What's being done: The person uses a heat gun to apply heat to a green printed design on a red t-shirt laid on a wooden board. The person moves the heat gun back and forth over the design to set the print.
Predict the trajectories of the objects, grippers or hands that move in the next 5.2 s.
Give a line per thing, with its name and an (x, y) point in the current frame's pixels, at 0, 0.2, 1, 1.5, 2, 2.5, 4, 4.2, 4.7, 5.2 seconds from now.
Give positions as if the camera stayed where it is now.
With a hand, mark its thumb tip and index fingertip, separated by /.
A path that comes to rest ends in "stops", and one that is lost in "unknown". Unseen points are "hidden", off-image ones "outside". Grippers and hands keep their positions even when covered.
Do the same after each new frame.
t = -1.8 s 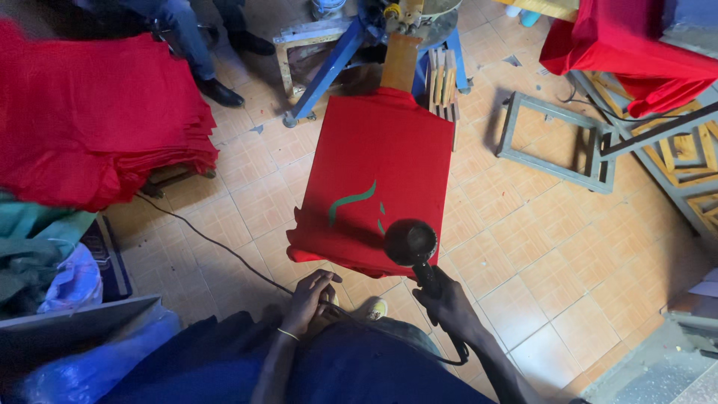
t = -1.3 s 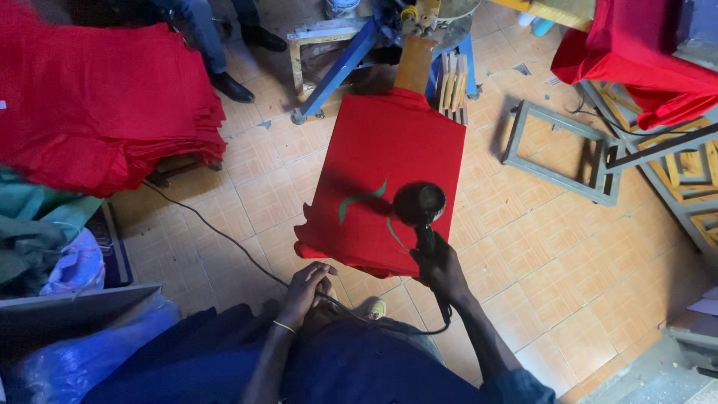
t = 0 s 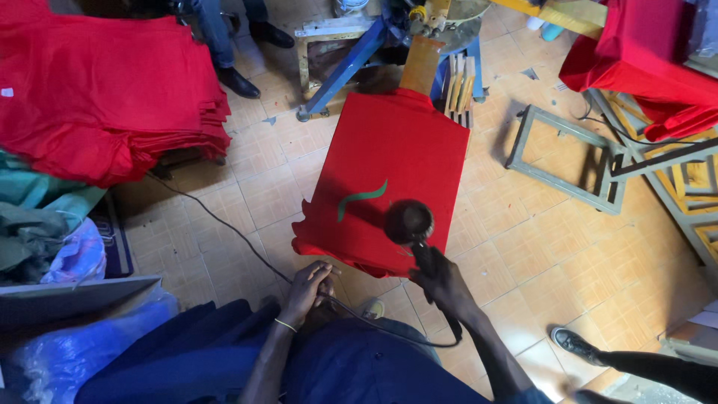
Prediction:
black corded heat gun: (411, 229) (433, 251) (380, 206) (396, 183) (426, 248) (411, 231) (427, 239) (415, 242) (391, 173) (385, 183)
left hand: (331, 267)/(339, 272) (335, 272)/(345, 280) (320, 264)/(329, 270) (318, 269)/(327, 273) (343, 271)/(350, 281) (338, 265)/(345, 275) (338, 263)/(346, 274) (338, 265)/(345, 276) (316, 274)/(325, 277) (314, 273)/(325, 278)
right hand: (408, 271)/(416, 267) (428, 293)/(435, 292) (381, 248)/(386, 243) (396, 221)/(405, 216) (424, 287)/(436, 288) (405, 272)/(410, 271) (421, 279)/(425, 276) (409, 278)/(415, 280) (385, 215)/(391, 214) (379, 224)/(387, 220)

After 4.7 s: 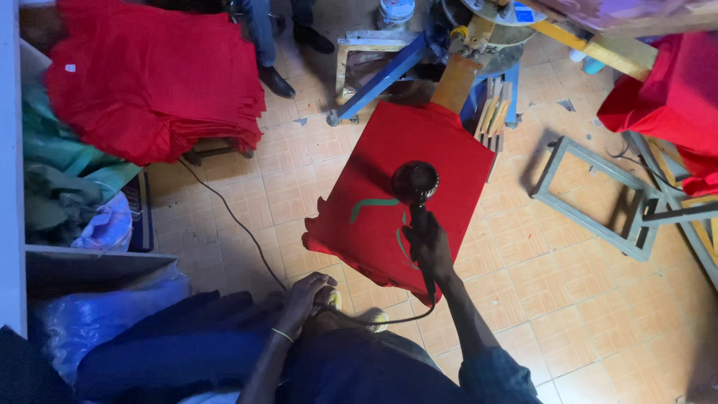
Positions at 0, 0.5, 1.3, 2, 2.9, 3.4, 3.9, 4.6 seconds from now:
black corded heat gun: (415, 189) (407, 197) (444, 264) (411, 200) (422, 209) (447, 271) (425, 237) (454, 257)
left hand: (328, 277)/(335, 282) (326, 276)/(335, 283) (354, 273)/(360, 282) (337, 269)/(345, 279) (339, 269)/(348, 280) (357, 274)/(363, 286) (338, 268)/(346, 278) (350, 273)/(357, 279)
right hand: (404, 229)/(410, 228) (397, 236)/(405, 234) (431, 298)/(438, 305) (403, 238)/(413, 242) (422, 255)/(424, 245) (437, 312)/(443, 313) (414, 278)/(419, 280) (433, 293)/(438, 294)

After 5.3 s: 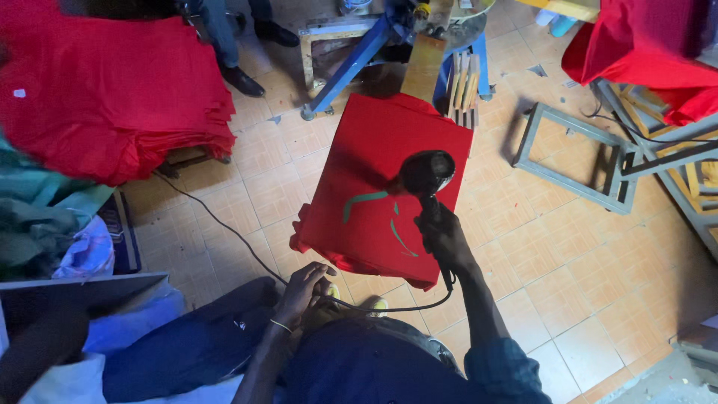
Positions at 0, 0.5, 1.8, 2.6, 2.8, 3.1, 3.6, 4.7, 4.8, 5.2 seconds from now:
black corded heat gun: (426, 181) (349, 188) (417, 240) (408, 212) (404, 209) (400, 209) (400, 236) (368, 183) (370, 190) (409, 223)
right hand: (417, 217)/(424, 221) (351, 231)/(358, 227) (413, 282)/(423, 281) (401, 253)/(408, 253) (397, 249)/(405, 249) (396, 249)/(405, 250) (395, 272)/(404, 275) (366, 221)/(378, 220) (369, 230)/(380, 229) (405, 266)/(413, 265)

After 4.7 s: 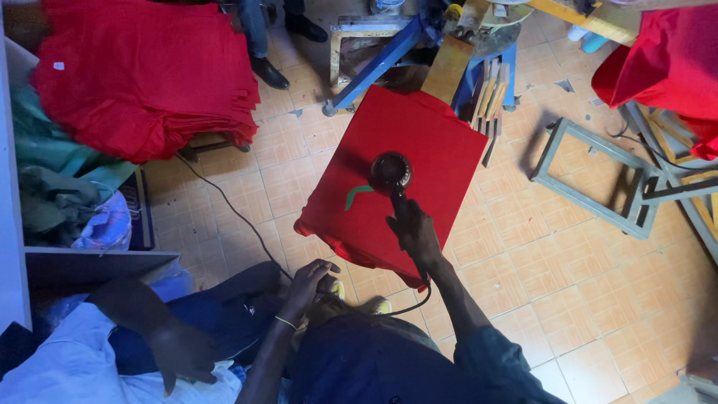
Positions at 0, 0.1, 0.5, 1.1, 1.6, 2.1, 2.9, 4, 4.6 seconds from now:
black corded heat gun: (392, 181) (392, 188) (429, 224) (419, 231) (364, 197) (420, 183) (425, 243) (407, 206) (415, 205)
left hand: (329, 264)/(337, 268) (334, 264)/(341, 268) (343, 260)/(350, 266) (347, 256)/(352, 262) (330, 260)/(339, 264) (337, 258)/(345, 262) (351, 259)/(357, 267) (337, 258)/(343, 263) (330, 266)/(338, 271)
right hand: (386, 218)/(398, 218) (388, 228)/(398, 228) (421, 266)/(430, 267) (412, 268)/(419, 267) (367, 238)/(373, 233) (411, 221)/(418, 224) (418, 280)/(423, 280) (403, 248)/(413, 244) (406, 250)/(416, 245)

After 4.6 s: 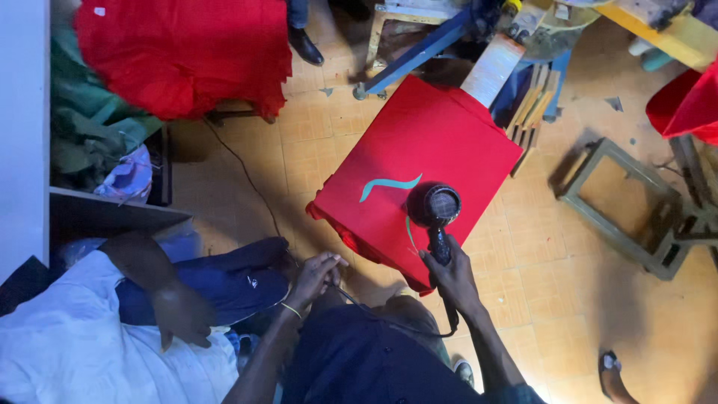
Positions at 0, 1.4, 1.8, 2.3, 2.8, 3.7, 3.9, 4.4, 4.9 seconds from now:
black corded heat gun: (434, 212) (462, 240) (444, 234) (424, 195) (425, 215) (448, 244) (451, 237) (461, 238) (406, 201)
left hand: (337, 257)/(343, 263) (359, 286)/(367, 285) (348, 290)/(357, 289) (349, 283)/(359, 283) (345, 285)/(354, 283) (354, 280)/(363, 282) stops
right hand: (416, 256)/(428, 253) (453, 287)/(463, 284) (438, 280)/(447, 278) (417, 240)/(426, 238) (418, 264)/(427, 258) (446, 289)/(452, 289) (447, 283)/(453, 284) (452, 283)/(459, 284) (404, 248)/(411, 240)

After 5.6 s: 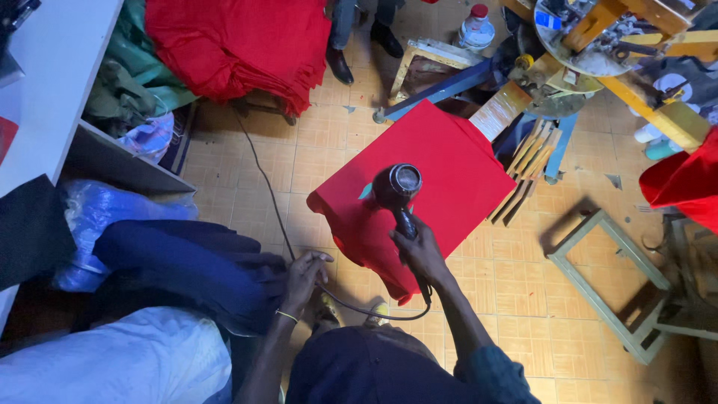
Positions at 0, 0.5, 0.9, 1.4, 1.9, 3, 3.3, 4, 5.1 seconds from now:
black corded heat gun: (398, 192) (430, 243) (434, 244) (424, 238) (428, 244) (384, 172) (427, 162) (385, 156) (425, 229)
left hand: (322, 257)/(331, 259) (339, 259)/(345, 263) (339, 259)/(345, 263) (334, 258)/(339, 263) (335, 259)/(343, 261) (307, 262)/(317, 263) (307, 262)/(316, 262) (316, 255)/(325, 256) (339, 256)/(348, 259)
right hand: (386, 232)/(395, 232) (416, 281)/(421, 283) (421, 282)/(428, 284) (413, 277)/(419, 278) (412, 285)/(421, 283) (375, 211)/(384, 212) (410, 199)/(419, 202) (377, 193)/(386, 195) (413, 268)/(423, 268)

